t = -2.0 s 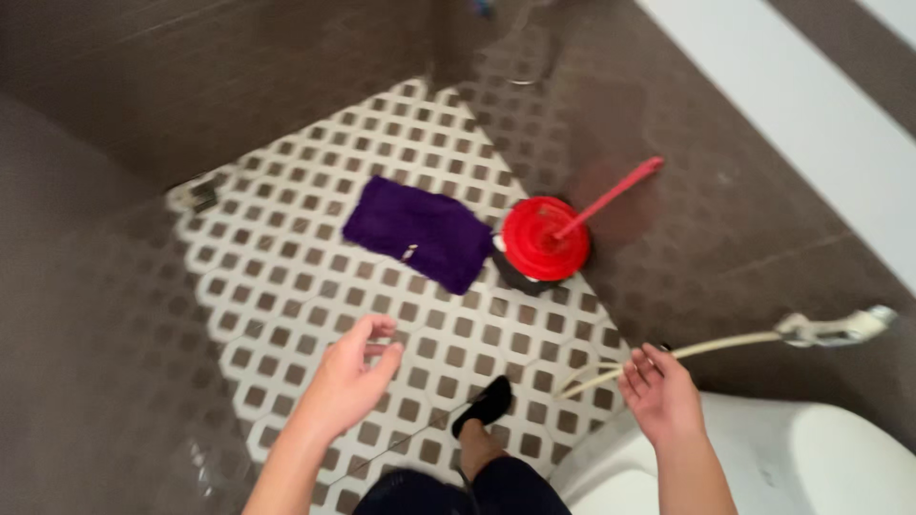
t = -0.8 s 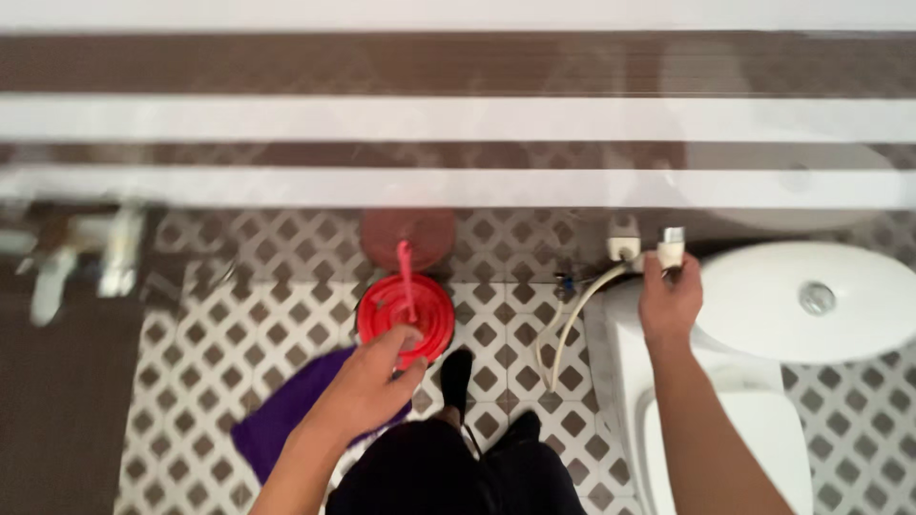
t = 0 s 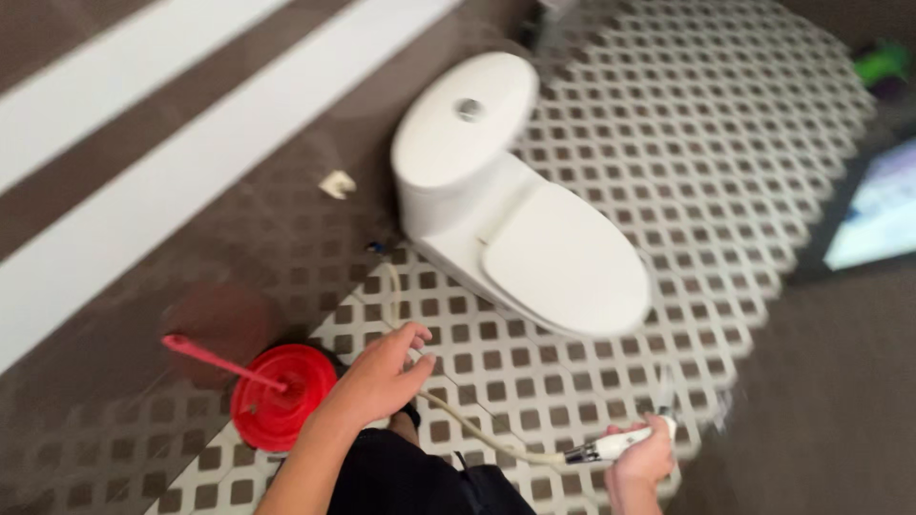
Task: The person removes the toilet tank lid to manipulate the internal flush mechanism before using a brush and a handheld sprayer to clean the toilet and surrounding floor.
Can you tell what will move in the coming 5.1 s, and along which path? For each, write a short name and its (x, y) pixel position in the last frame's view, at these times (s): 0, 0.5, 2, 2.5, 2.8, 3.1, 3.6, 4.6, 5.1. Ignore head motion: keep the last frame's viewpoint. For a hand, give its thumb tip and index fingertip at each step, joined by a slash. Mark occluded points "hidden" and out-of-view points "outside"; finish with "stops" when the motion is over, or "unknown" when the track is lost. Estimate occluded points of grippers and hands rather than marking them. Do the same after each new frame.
white handheld bidet sprayer: (623, 443) outside outside (712, 419) (723, 357) (712, 295) (679, 245) (709, 254) (784, 294)
left hand: (432, 358)/(426, 339) (520, 387)/(518, 364) (553, 399)/(549, 377) (587, 319)/(582, 307) (629, 256)/(617, 249) (634, 219)/(625, 215) (622, 195)/(612, 189) (681, 133)/(672, 132) (722, 118)/(713, 114)
right hand: (653, 414)/(642, 422) outside (710, 499)/(693, 510) (738, 386)/(724, 401) (742, 321)/(734, 337) (721, 259)/(713, 277) (688, 208)/(679, 229) (710, 229)/(698, 255) (786, 271)/(770, 293)

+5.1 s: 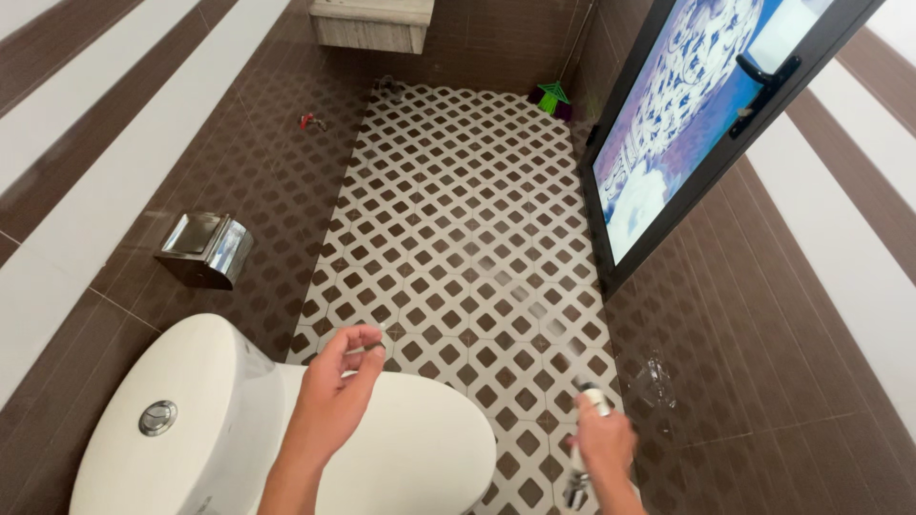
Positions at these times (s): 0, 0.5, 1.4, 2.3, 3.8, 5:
white handheld bidet sprayer: (591, 425) (629, 433) (603, 392) (610, 348) (614, 344) (597, 344)
left hand: (379, 352)/(379, 337) (374, 350)/(374, 335) (365, 282)/(367, 269) (389, 258)/(393, 250) (409, 265)/(410, 256) (406, 269)/(407, 261)
right hand: (580, 398)/(581, 424) (622, 401)/(619, 424) (591, 366)/(593, 387) (602, 328)/(601, 352) (606, 325)/(603, 347) (588, 325)/(587, 346)

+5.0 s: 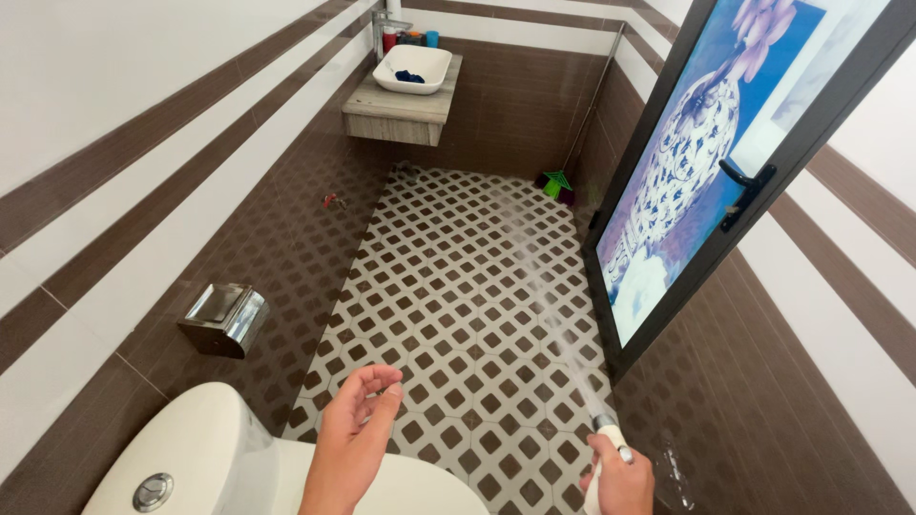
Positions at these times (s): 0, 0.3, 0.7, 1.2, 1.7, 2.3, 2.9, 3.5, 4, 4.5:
white handheld bidet sprayer: (604, 458) (598, 461) (575, 458) (568, 458) (599, 460) (607, 465) (605, 479) (528, 506) (486, 501) outside
left hand: (395, 390)/(398, 378) (393, 391)/(396, 381) (393, 394)/(395, 382) (393, 397)/(396, 387) (395, 402)/(397, 390) (390, 406)/(392, 393) (387, 413)/(390, 402) (288, 493)/(292, 474) outside outside
right hand: (593, 436)/(593, 459) (584, 441)/(585, 466) (556, 449)/(563, 474) (551, 455)/(554, 480) (582, 456)/(585, 474) (587, 453)/(587, 473) (593, 457)/(591, 482) (512, 482)/(518, 504) (463, 483)/(476, 501) outside

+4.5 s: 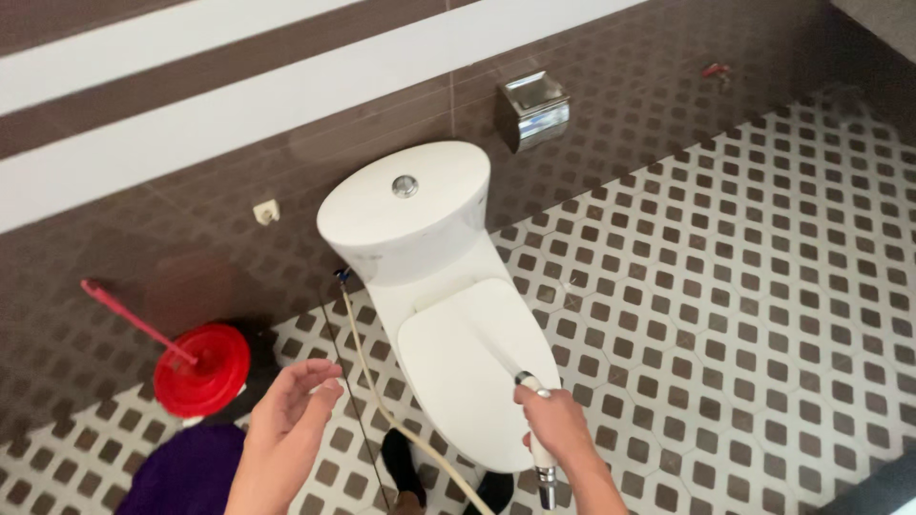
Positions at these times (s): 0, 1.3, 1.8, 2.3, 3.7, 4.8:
white handheld bidet sprayer: (538, 415) (184, 504) (127, 483) (105, 474) (103, 441) (116, 512)
left hand: (331, 385)/(331, 370) outside outside outside outside outside
right hand: (518, 391)/(527, 417) outside/(214, 509) (111, 509)/(164, 489) (90, 500)/(138, 482) (83, 469)/(129, 452) outside/(152, 512)

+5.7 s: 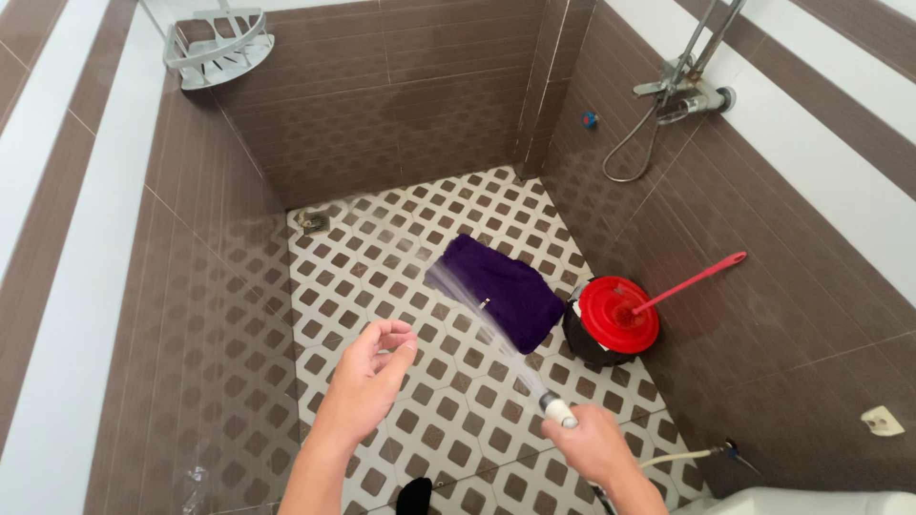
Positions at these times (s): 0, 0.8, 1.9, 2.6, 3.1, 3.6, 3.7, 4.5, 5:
white handheld bidet sprayer: (563, 416) (540, 434) (556, 456) (541, 452) (508, 469) (482, 433) (484, 428) (610, 445) (690, 371)
left hand: (411, 344)/(410, 332) (425, 344)/(423, 331) (435, 353)/(431, 338) (363, 289)/(365, 284) (375, 264)/(379, 263) (377, 253)/(380, 256) (379, 248)/(382, 253) (519, 227)/(517, 230) (630, 187)/(627, 192)
right hand: (549, 428)/(566, 446) (530, 451)/(548, 466) (547, 471)/(557, 482) (528, 462)/(540, 468) (497, 471)/(511, 493) (467, 434)/(480, 458) (467, 434)/(482, 456) (592, 414)/(595, 446) (696, 350)/(686, 363)

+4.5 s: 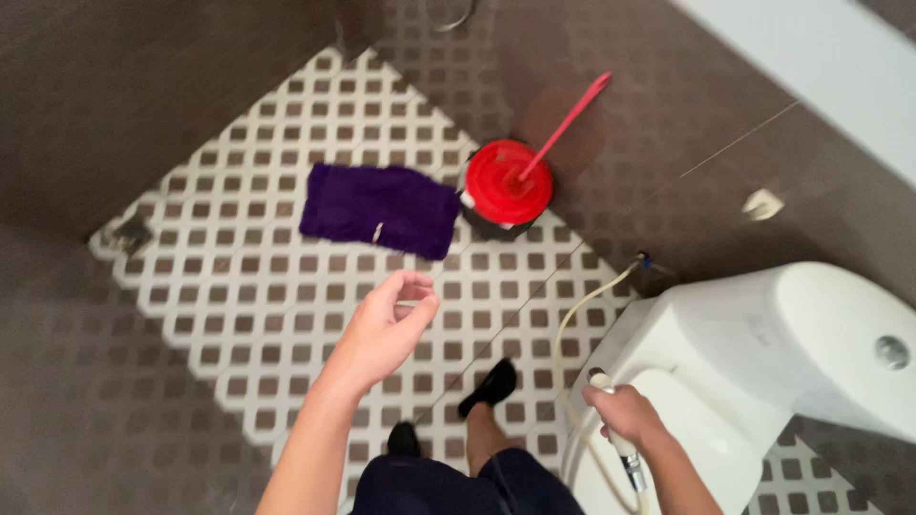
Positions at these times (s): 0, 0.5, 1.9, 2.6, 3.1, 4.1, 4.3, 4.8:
white handheld bidet sprayer: (613, 415) (664, 317) (683, 279) (670, 277) (670, 281) (660, 315) (656, 324) (660, 302)
red toilet brush: (563, 129) (563, 129) (529, 105) (520, 89) (521, 111) (692, 323) (684, 356) (693, 349)
left hand: (433, 302)/(428, 287) (542, 160)/(537, 156) (583, 56)/(573, 66) (560, 41)/(537, 41) (554, 80)/(540, 90) (670, 231)/(646, 257) (676, 274)/(644, 267) (665, 283)/(664, 307)
right hand: (585, 394)/(598, 417) (662, 289)/(656, 304) (706, 268)/(682, 274) (691, 267)/(665, 271) (698, 275)/(678, 279) (718, 347)/(686, 329) (712, 364)/(679, 342) (712, 324)/(690, 297)

